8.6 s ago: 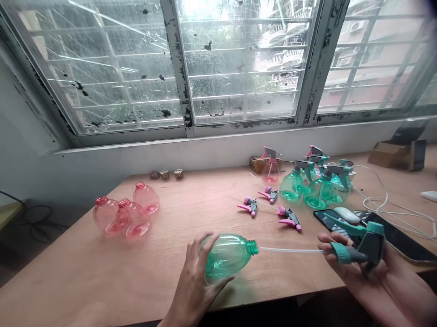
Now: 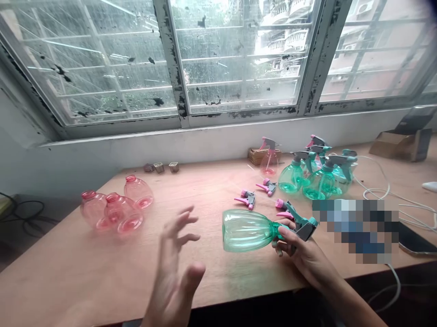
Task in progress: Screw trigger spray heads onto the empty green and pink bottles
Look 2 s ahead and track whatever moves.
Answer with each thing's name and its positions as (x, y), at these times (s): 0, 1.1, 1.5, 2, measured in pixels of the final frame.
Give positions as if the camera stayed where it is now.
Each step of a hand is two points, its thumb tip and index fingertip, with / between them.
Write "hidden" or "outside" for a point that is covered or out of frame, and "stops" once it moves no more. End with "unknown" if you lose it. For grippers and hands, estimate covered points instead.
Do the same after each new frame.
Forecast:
translucent green bottle: (249, 231) (236, 248) stops
teal and grey trigger spray head: (299, 229) (286, 235) (289, 235) (290, 243)
right hand: (280, 228)/(280, 227) (268, 239)/(271, 243) (271, 238)/(269, 242) (266, 248)/(264, 247)

